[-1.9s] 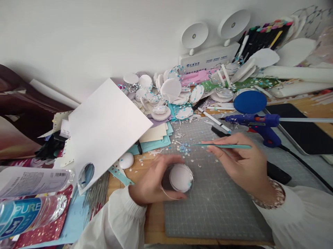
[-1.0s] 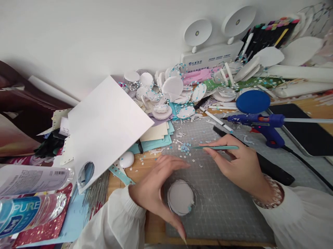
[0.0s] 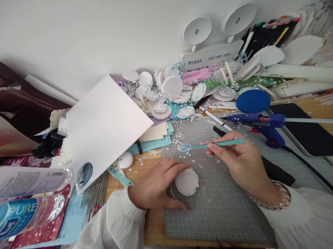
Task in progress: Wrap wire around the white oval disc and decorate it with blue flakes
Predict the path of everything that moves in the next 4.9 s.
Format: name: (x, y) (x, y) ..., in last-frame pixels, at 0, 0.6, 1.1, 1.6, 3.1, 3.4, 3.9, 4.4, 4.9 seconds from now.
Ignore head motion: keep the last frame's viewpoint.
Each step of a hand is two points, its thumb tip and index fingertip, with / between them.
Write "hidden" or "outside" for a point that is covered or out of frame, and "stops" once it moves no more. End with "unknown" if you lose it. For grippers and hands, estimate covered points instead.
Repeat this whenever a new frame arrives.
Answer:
teal tweezers: (220, 144) (209, 153) (210, 153) (209, 154) (210, 154) (209, 154) (210, 154) (216, 149) (219, 148)
left hand: (190, 219)/(193, 168) (184, 165)/(179, 159) (178, 162)/(179, 163) (177, 161)/(180, 163) (174, 158)/(180, 158) (178, 160)/(182, 159) (178, 160)/(183, 160) (176, 157)/(180, 155) (174, 156)/(177, 153)
right hand: (210, 144)/(213, 146) (200, 155)/(203, 157) (204, 155)/(210, 154) (201, 155)/(206, 156) (202, 156)/(210, 155) (201, 156)/(207, 156) (201, 156)/(208, 155) (206, 151)/(211, 151) (207, 149)/(213, 151)

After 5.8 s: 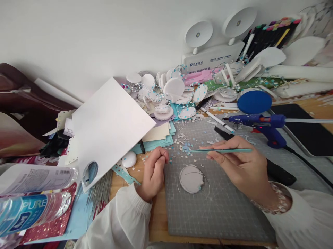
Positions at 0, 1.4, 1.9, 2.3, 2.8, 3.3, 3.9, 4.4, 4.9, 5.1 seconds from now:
teal tweezers: (222, 150) (164, 188) (165, 189) (166, 192) (169, 195) (169, 195) (169, 195) (169, 194) (173, 195) (176, 208)
blue hot glue gun: (263, 124) hidden (268, 116) (227, 149) (229, 153) (228, 153) (230, 143) (217, 140) (218, 144) (220, 145)
small blue flake: (189, 151) (172, 157) (173, 158) (177, 162) (181, 166) (181, 167) (181, 166) (181, 165) (173, 157) (173, 164)
left hand: (162, 155)/(167, 163) (175, 170)/(168, 186) (175, 170)/(168, 186) (180, 174)/(167, 191) (183, 179)/(166, 194) (183, 180)/(164, 193) (183, 180)/(165, 193) (183, 178)/(167, 193) (177, 171)/(179, 190) (180, 178)/(184, 202)

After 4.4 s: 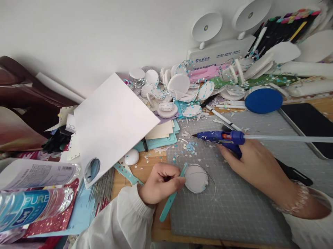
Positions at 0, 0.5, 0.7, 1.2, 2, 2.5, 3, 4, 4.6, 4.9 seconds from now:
white oval disc with wire: (196, 178) (196, 178) (196, 178) (196, 178) (189, 180) (188, 177) stops
teal tweezers: (173, 194) (178, 195) (182, 208) outside (256, 175) (252, 184) (251, 186) (248, 183) (236, 172) (234, 170)
blue hot glue gun: (224, 139) (225, 144) (227, 145) (225, 143) stops
small blue flake: (186, 165) (178, 156) (179, 163) (190, 164) (208, 164) (202, 178) (202, 178) (199, 176) stops
left hand: (188, 178)/(171, 192) (182, 170)/(184, 190) (186, 178)/(190, 203) (234, 201)/(203, 233) (195, 202)/(194, 165) (193, 203)/(188, 166) (194, 198)/(191, 170) (193, 196)/(189, 167) (193, 197)/(189, 167) (194, 200)/(188, 167)
right hand: (221, 146)/(227, 146) (227, 154)/(230, 147) (241, 162)/(243, 151) (248, 246)/(216, 228) (238, 169)/(244, 176) (232, 178)/(233, 181) (229, 181)/(229, 185) (225, 179)/(231, 178) (222, 170)/(222, 170) (222, 169)/(224, 169)

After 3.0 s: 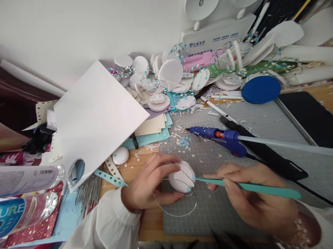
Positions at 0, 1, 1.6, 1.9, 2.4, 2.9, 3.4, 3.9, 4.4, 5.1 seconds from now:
white oval disc with wire: (182, 177) (180, 175) (180, 176) (180, 177) (173, 170) (167, 162) (168, 161) (172, 166) (181, 184) (177, 196)
teal tweezers: (247, 187) (244, 183) (231, 170) (229, 168) (244, 174) (222, 177) (210, 162) (208, 162) (206, 160) (217, 164)
small blue flake: (194, 178) (192, 175) (192, 176) (191, 177) (183, 166) hidden hidden hidden hidden hidden
left hand: (186, 198)/(183, 170) (185, 196)/(180, 166) (184, 197)/(180, 167) (186, 201)/(179, 167) (181, 190)/(169, 158) (173, 175)/(159, 150) (175, 175)/(160, 150) (181, 186)/(167, 157) (187, 211)/(182, 171) outside/(184, 173)
right hand: (223, 180)/(223, 186) (219, 178)/(226, 178) (216, 168)/(215, 169) (216, 167)/(218, 167) (224, 169)/(230, 168) (206, 168)/(202, 169) (198, 156)/(194, 161) (198, 157)/(193, 161) (196, 156)/(192, 159) (203, 160)/(204, 167)

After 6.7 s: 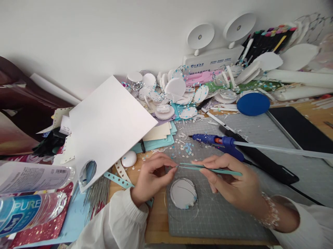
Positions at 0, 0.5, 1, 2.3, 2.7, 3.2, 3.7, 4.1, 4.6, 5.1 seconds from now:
teal tweezers: (212, 170) (211, 171) (212, 173) (212, 172) (213, 172) (216, 169) (225, 170) (222, 166) (217, 165) (225, 170)
left hand: (178, 168)/(179, 168) (178, 168)/(179, 168) (180, 170)/(179, 168) (177, 167)/(175, 168) (179, 170)/(177, 170) (178, 167)/(177, 167) (182, 152)/(180, 154) (184, 165)/(186, 155) (184, 165)/(185, 164) (179, 156)/(180, 155)
right hand: (204, 172)/(207, 173) (202, 172)/(203, 171) (202, 173)/(204, 173) (203, 173)/(205, 173) (205, 172)/(207, 174) (210, 170)/(211, 173) (215, 168)/(218, 173) (214, 165)/(218, 168) (211, 165)/(215, 168) (216, 169)/(220, 173)

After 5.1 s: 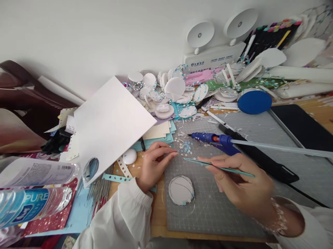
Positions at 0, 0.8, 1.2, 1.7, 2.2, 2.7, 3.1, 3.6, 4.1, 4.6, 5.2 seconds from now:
teal tweezers: (220, 167) (222, 170) (222, 170) (223, 178) (219, 163) (213, 174) (211, 172) (220, 171) (218, 170) (222, 170) (173, 163)
left hand: (177, 154)/(178, 153) (170, 155)/(175, 156) (170, 160)/(171, 165) (170, 158)/(176, 161) (157, 151)/(160, 172) (153, 150)/(151, 174) (155, 150)/(152, 175) (174, 160)/(174, 169) (184, 171)/(182, 172) (184, 169)/(182, 173) (174, 159)/(165, 177)
right hand: (212, 166)/(215, 170) (211, 168)/(214, 171) (212, 170)/(214, 173) (210, 173)/(207, 175) (207, 161)/(209, 165) (203, 171)/(202, 173) (201, 168)/(200, 170) (211, 168)/(216, 177) (212, 168)/(215, 173) (215, 169)/(219, 174) (185, 184)/(176, 178)

